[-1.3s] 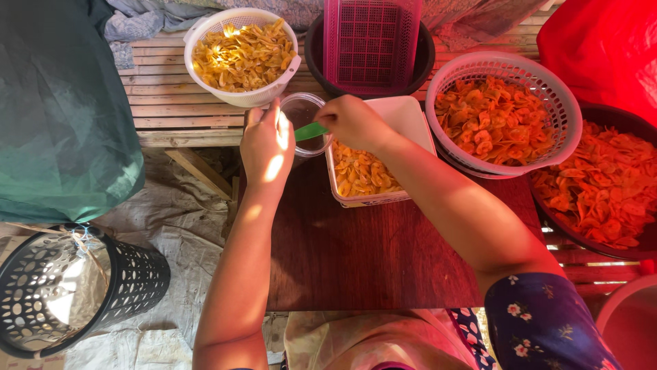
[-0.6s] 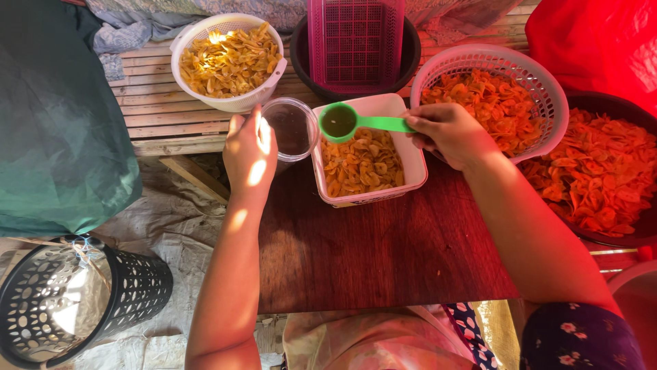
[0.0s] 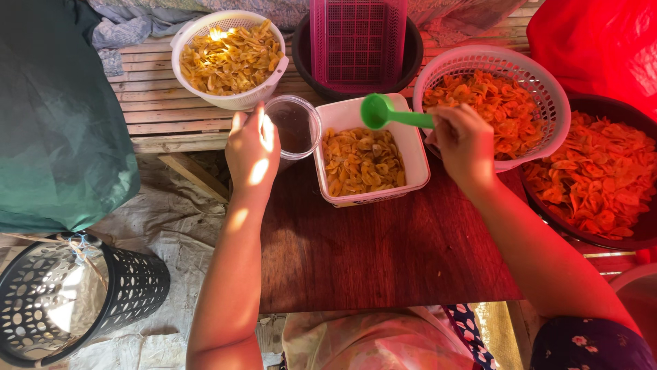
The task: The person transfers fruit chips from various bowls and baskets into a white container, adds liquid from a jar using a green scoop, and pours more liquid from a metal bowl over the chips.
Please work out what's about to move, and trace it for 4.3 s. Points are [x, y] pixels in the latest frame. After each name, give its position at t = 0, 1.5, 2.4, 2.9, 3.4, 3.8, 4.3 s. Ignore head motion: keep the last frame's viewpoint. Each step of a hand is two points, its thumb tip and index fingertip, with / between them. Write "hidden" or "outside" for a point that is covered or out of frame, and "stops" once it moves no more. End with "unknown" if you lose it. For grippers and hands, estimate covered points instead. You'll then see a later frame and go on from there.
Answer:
white square plastic container: [371, 150] [371, 150] [371, 150] [359, 150] [361, 135] [358, 130] [353, 139]
clear plastic jar: [291, 129] [287, 129] [275, 131] [243, 133] stops
green plastic scoop: [391, 114] [356, 112] [281, 134] [254, 147] [260, 144] stops
left hand: [268, 120]/[261, 102] [262, 119]/[257, 102] [247, 112]/[244, 102] [204, 103]/[199, 93] [313, 158]/[305, 140] [306, 145]/[304, 130] [305, 155]/[303, 142]
right hand: [436, 123]/[429, 113] [417, 105]/[410, 104] [307, 113]/[302, 94] [405, 171]/[417, 147] [413, 156]/[426, 121] [415, 159]/[422, 122] [412, 161]/[412, 124]

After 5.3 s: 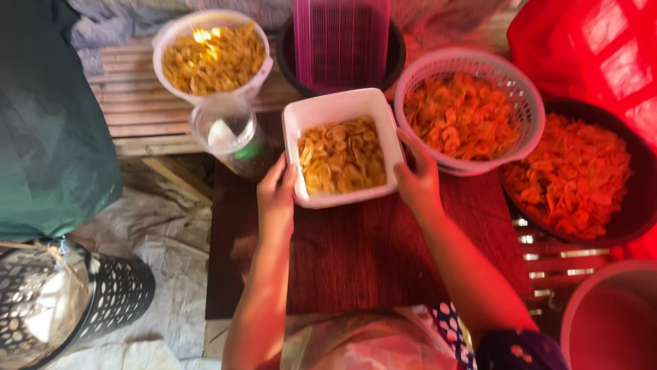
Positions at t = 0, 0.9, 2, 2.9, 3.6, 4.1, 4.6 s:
left hand: [292, 169]/[289, 153] [298, 167]/[295, 150] [296, 171]/[294, 155] [295, 171]/[294, 155] [296, 177]/[298, 164] stops
right hand: [400, 166]/[401, 133] [405, 163]/[408, 132] [399, 173]/[400, 143] [400, 174]/[405, 143] [402, 180]/[404, 149] [403, 175]/[401, 145] [406, 178]/[407, 148]

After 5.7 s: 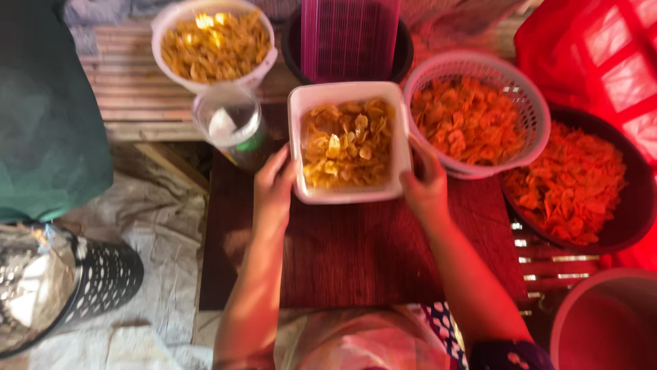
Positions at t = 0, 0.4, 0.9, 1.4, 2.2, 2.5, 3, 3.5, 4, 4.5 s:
right hand: [407, 174]/[413, 140] [413, 176]/[422, 142] [410, 178]/[418, 145] [410, 179]/[415, 146] [415, 176]/[421, 142] [411, 177]/[421, 141] [415, 173]/[425, 140] [414, 174]/[422, 140] [418, 170]/[427, 138] [415, 174]/[424, 142]

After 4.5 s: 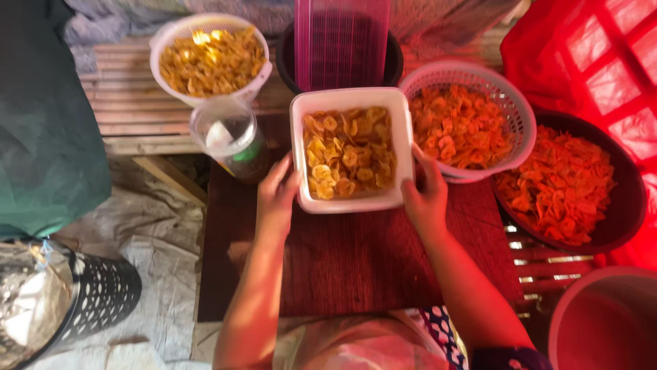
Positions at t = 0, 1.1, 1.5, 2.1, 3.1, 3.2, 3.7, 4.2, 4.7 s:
white square plastic container: [352, 150] [351, 159] [350, 159] [351, 166] [352, 154] [348, 154] stops
right hand: [407, 180]/[414, 149] [407, 184]/[411, 154] [405, 185]/[407, 155] [409, 192]/[413, 158] [411, 185]/[417, 151] [405, 183]/[408, 152] [407, 181]/[409, 149] [402, 175]/[401, 146] [404, 174]/[402, 144]

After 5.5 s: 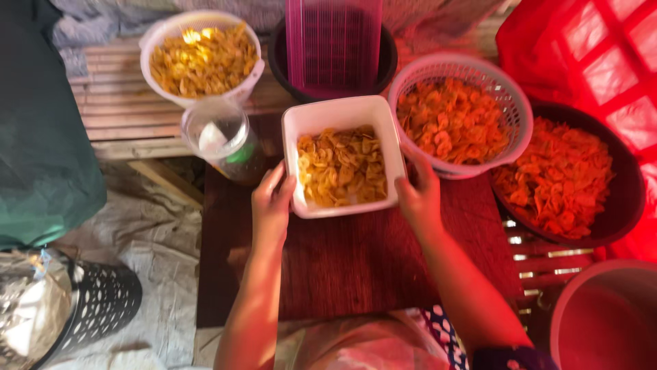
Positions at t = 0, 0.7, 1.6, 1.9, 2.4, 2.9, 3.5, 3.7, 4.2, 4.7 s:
left hand: [294, 176]/[290, 158] [290, 179]/[287, 161] [296, 183]/[293, 167] [295, 183]/[291, 164] [296, 182]/[291, 161] [298, 180]/[291, 159] [297, 187]/[294, 170] stops

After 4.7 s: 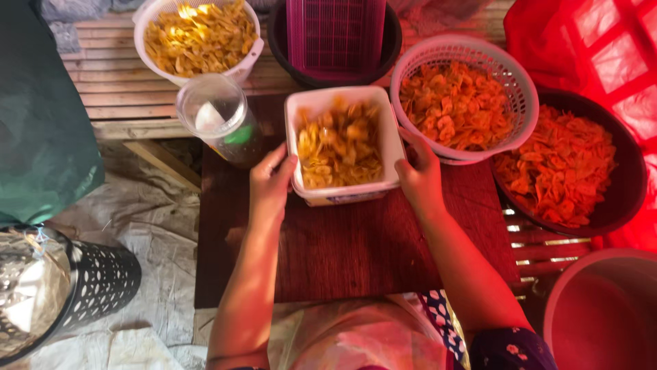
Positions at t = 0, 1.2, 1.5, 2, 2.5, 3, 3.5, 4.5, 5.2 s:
right hand: [402, 165]/[401, 135] [399, 159]/[400, 129] [402, 163]/[403, 134] [404, 156]/[405, 124] [402, 163]/[405, 130] [401, 164]/[404, 130] [403, 173]/[409, 140] stops

